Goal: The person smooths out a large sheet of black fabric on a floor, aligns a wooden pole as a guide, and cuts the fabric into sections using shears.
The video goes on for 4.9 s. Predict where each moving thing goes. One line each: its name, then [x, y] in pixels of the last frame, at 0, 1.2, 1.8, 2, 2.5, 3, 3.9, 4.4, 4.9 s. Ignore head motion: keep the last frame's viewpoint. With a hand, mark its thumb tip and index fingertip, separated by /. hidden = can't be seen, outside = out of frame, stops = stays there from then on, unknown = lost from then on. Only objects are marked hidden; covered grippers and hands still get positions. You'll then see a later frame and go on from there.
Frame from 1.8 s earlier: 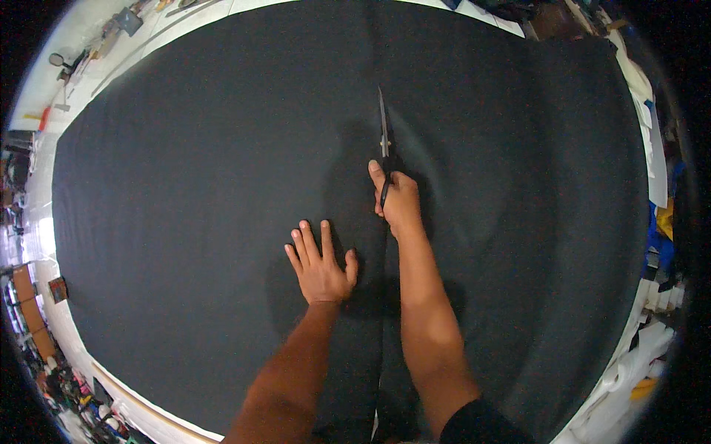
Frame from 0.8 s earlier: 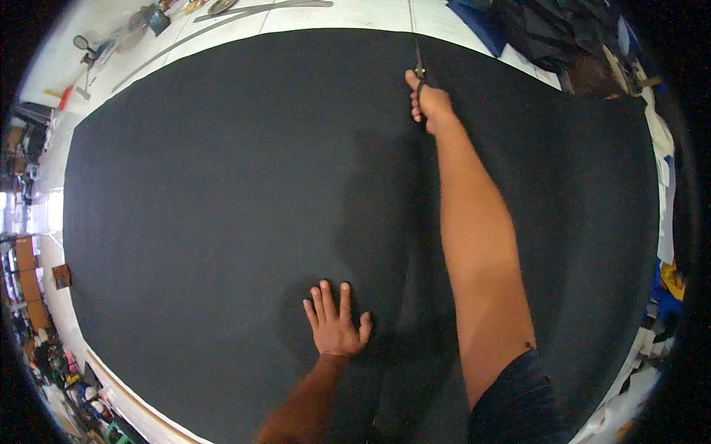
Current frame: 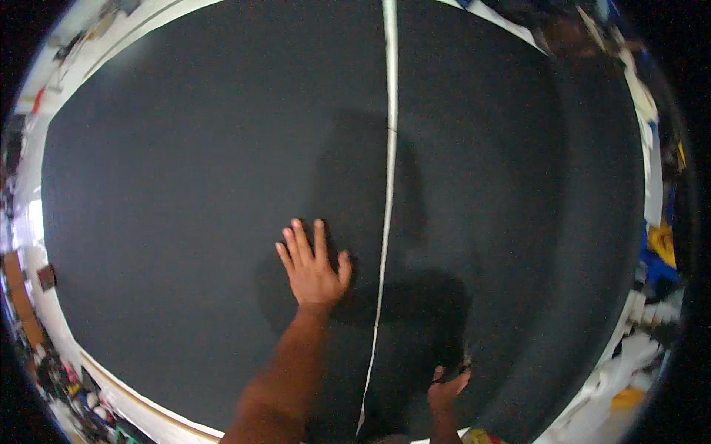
black-handled shears: [464, 364] outside [405, 443] outside outside stops
large black fabric sheet: [500, 222] [500, 222] [500, 222] [500, 222] [485, 379] [563, 388] [596, 415] hidden outside
left hand: [341, 253]/[316, 222] [209, 435]/[208, 431] outside outside outside outside unknown
right hand: [438, 363]/[461, 354] [419, 441]/[427, 440] [386, 439]/[391, 439] [392, 434]/[398, 431] [405, 426]/[408, 422] outside outside outside outside

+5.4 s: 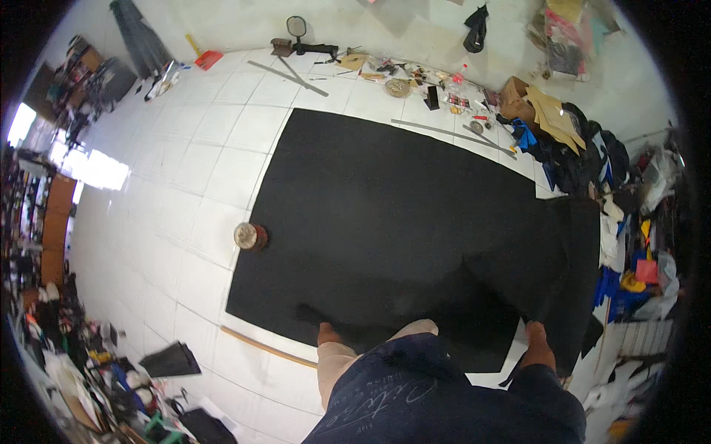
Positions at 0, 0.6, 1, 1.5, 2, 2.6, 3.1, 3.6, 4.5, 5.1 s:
large black fabric sheet: [528, 272] [464, 217] [369, 125] [176, 82] [216, 167] [272, 214] [267, 206] [318, 204] [317, 236] [269, 239]
worn red tin can: [251, 236] [251, 236] [251, 236] [251, 236] [251, 236] [251, 236] [251, 236] [262, 230] [238, 215] [237, 212]
left hand: [298, 412]/[300, 413] [160, 209]/[161, 211] [178, 206]/[178, 210] [228, 109]/[233, 107] [168, 167]/[171, 168] [277, 170]/[288, 169] [297, 180]/[302, 183] [300, 169]/[301, 162] [308, 169]/[307, 169] [304, 162]/[303, 164]
right hand: [534, 329]/[536, 332] [464, 314]/[466, 331] [367, 279]/[372, 295] [215, 237]/[216, 249] [196, 249]/[194, 256] [253, 278]/[259, 279] [260, 285]/[267, 287] [259, 235]/[263, 243] [233, 212]/[238, 217] [256, 295]/[256, 294]

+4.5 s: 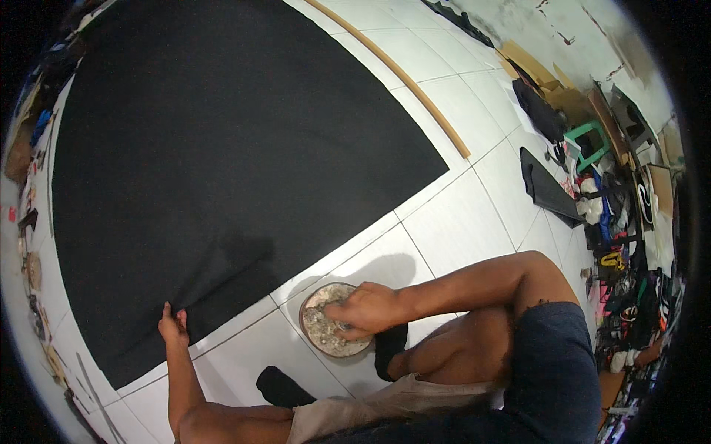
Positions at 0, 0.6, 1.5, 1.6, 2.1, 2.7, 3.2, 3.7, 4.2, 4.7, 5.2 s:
large black fabric sheet: [222, 155] [229, 145] [235, 146] [234, 146] [241, 151] [245, 143] [249, 142] [249, 147] [252, 148] [233, 193] [193, 204]
left hand: [164, 301]/[170, 305] [159, 316]/[167, 318] [173, 334]/[181, 337] [174, 334]/[182, 336] [177, 336]/[184, 337] [178, 339]/[185, 341] [175, 341]/[183, 345] [173, 341]/[179, 341] [170, 344]/[176, 342] [163, 352]/[167, 351] [162, 344]/[169, 354]
right hand: [342, 333]/[338, 313] [404, 167]/[404, 175] [419, 170]/[420, 183] [421, 171]/[421, 183] [423, 177]/[425, 188] [434, 163]/[441, 166] [434, 162]/[438, 158] [437, 164]/[438, 159] [439, 164]/[440, 159] [445, 158]/[449, 147] [366, 228]/[353, 222]

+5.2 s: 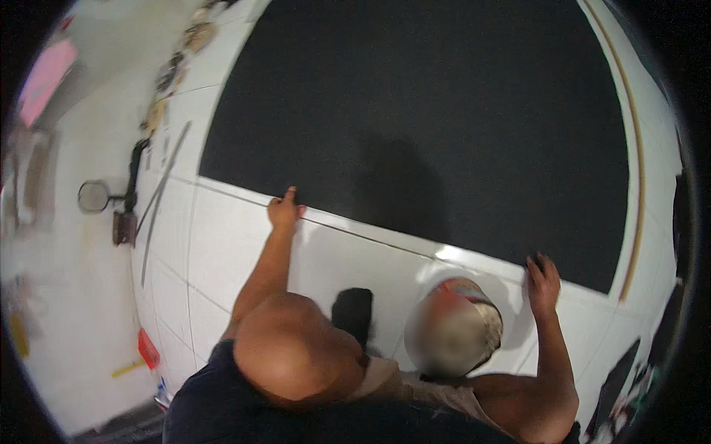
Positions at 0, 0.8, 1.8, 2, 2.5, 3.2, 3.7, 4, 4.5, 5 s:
large black fabric sheet: [422, 111] [399, 102] [460, 117] [483, 117] [498, 112] [487, 75] stops
worn red tin can: [454, 326] [454, 326] [454, 326] [454, 326] [454, 326] [454, 326] [451, 320] [479, 277] [489, 214] [482, 217]
left hand: [287, 188]/[284, 199] [302, 193]/[289, 180] [356, 217]/[363, 201] [356, 216]/[362, 199] [346, 215]/[351, 199] [355, 221]/[360, 205] [376, 226]/[386, 198] [368, 219]/[379, 191] [367, 232]/[376, 201] [583, 385]/[552, 321]
right hand: [531, 273]/[530, 258] [531, 269]/[531, 255] [517, 271]/[515, 251] [518, 267]/[521, 254] [597, 275]/[601, 276] [603, 280]/[608, 277] [459, 348]/[457, 329] [480, 293]/[498, 280] [484, 235]/[497, 210] outside

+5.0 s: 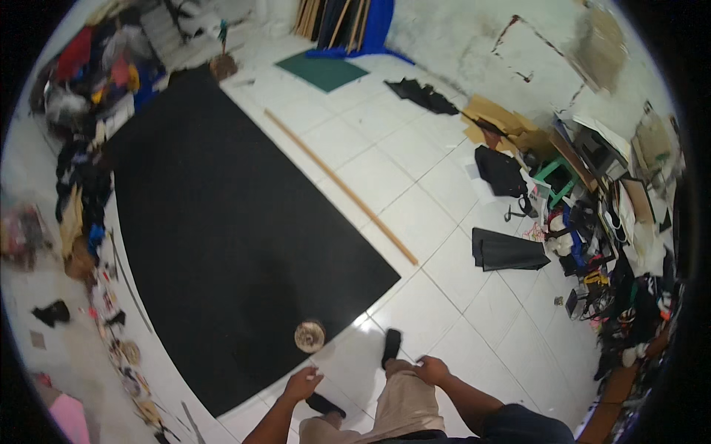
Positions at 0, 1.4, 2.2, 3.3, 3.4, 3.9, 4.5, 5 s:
large black fabric sheet: [233, 228] [233, 228] [233, 228] [233, 228] [233, 228] [225, 115] [225, 131] [221, 133]
left hand: [322, 376]/[315, 370] [294, 73]/[290, 77] [291, 90]/[291, 95] [264, 102]/[266, 108] [263, 119]/[269, 123] [266, 132]/[270, 135] [262, 130]/[269, 135] [269, 138]/[269, 141]
right hand: [412, 369]/[419, 363] [452, 142]/[456, 149] [332, 45]/[333, 47] [241, 79]/[241, 81] [241, 91]/[239, 94] [248, 103]/[245, 105] [246, 97]/[243, 100] [268, 80]/[266, 79]

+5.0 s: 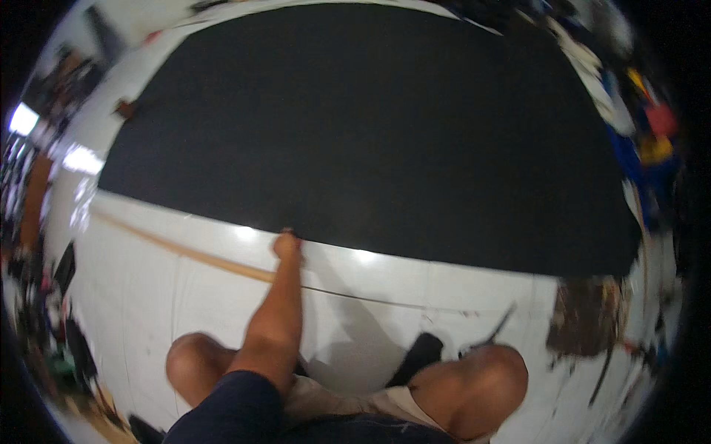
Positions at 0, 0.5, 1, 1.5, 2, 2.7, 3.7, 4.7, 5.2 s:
black-handled shears: [494, 331] [494, 331] [445, 321] [445, 309] [441, 302] [437, 297] [447, 255] [450, 206] [450, 183]
large black fabric sheet: [361, 133] [446, 181] stops
left hand: [305, 235]/[302, 231] [296, 229]/[296, 230] [423, 270]/[429, 252] [429, 269]/[432, 261] [431, 267]/[431, 262] [430, 266]/[430, 265] [422, 280]/[428, 264] [417, 288]/[425, 267] [427, 290]/[436, 266]
right hand: [476, 372]/[481, 371] [460, 396]/[460, 397] [436, 339]/[433, 348] [432, 327]/[426, 337] [424, 318]/[422, 332] [419, 313]/[419, 325] [431, 269]/[430, 287] [437, 214]/[439, 234] [438, 194]/[440, 212]

